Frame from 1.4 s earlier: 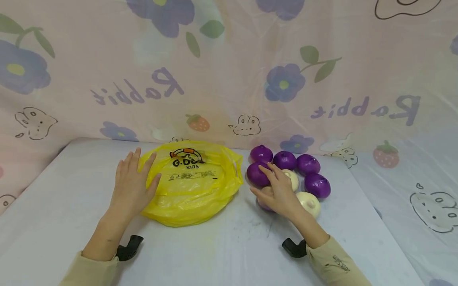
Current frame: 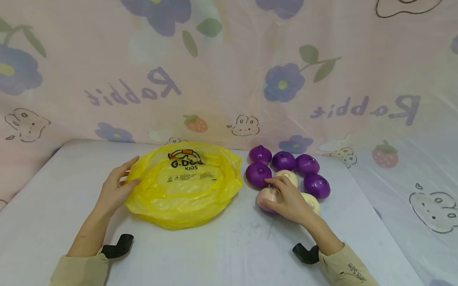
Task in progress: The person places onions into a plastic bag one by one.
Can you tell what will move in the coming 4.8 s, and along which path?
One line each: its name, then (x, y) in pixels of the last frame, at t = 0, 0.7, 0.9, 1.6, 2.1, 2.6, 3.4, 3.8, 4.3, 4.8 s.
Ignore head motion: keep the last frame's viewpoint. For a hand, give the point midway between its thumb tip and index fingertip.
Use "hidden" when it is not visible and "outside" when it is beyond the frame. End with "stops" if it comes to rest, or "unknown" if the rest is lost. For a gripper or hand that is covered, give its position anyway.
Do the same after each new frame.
pale pink onion: (269, 199) (267, 202) (267, 202) (263, 188) (251, 174) (230, 168) (212, 176) (208, 184) stops
right hand: (266, 192) (264, 199) (263, 199) (261, 184) (249, 169) (228, 163) (208, 174) (203, 182) (204, 180) (218, 166)

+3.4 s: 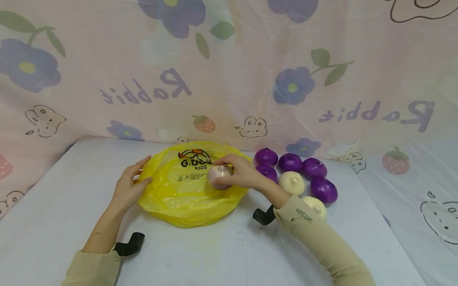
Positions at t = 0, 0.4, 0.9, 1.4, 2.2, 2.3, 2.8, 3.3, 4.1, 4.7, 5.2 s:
pale pink onion: (220, 176) (215, 184) stops
purple onion: (266, 175) (266, 175) (266, 175) (266, 175) (266, 175) (266, 175) (266, 175) (266, 177) (266, 177) (268, 164) (255, 154)
right hand: (216, 174) (211, 183) (212, 181) (226, 167) (258, 164) (259, 164) (262, 168) (263, 169) (265, 171) (267, 157) (253, 146)

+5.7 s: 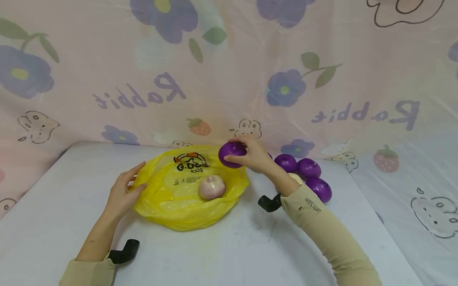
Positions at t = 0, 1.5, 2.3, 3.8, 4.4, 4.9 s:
purple onion: (233, 155) (209, 168) stops
right hand: (228, 150) (205, 163) (216, 154) (256, 153) (263, 155) (261, 157)

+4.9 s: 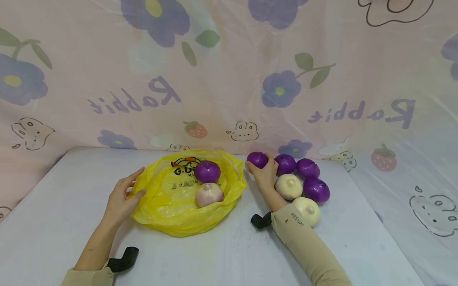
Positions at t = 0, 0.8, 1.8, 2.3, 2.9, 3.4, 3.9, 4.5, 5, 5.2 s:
purple onion: (258, 161) (261, 152) (246, 144) (231, 151) (216, 163) (199, 175) (189, 185) (182, 200) stops
right hand: (259, 158) (264, 150) (248, 142) (232, 147) (216, 161) (198, 175) (189, 185) (181, 201) (181, 201) (181, 197)

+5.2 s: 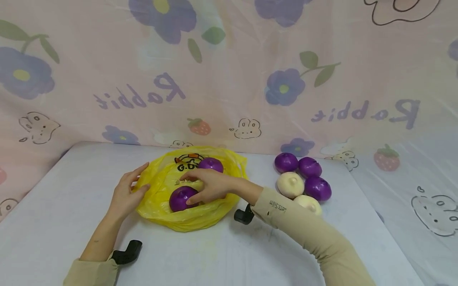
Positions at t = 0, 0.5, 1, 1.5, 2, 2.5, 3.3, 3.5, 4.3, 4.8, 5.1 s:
right hand: (184, 193) (190, 186) (198, 185) (214, 180) (238, 175) (256, 169) (288, 164) (292, 165) (291, 178) (286, 176) (286, 170)

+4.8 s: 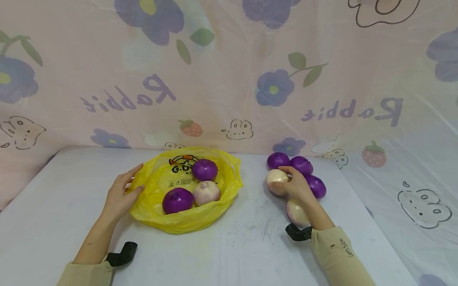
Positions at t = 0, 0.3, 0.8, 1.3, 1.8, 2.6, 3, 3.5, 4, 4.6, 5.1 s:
white onion: (278, 182) (277, 177) (269, 171) (255, 163) (239, 159) (219, 160) (207, 162) (194, 165) (185, 168) (178, 174) (180, 177)
right hand: (279, 175) (278, 170) (270, 164) (256, 157) (239, 153) (217, 154) (206, 156) (191, 160) (181, 165) (174, 172) (176, 174)

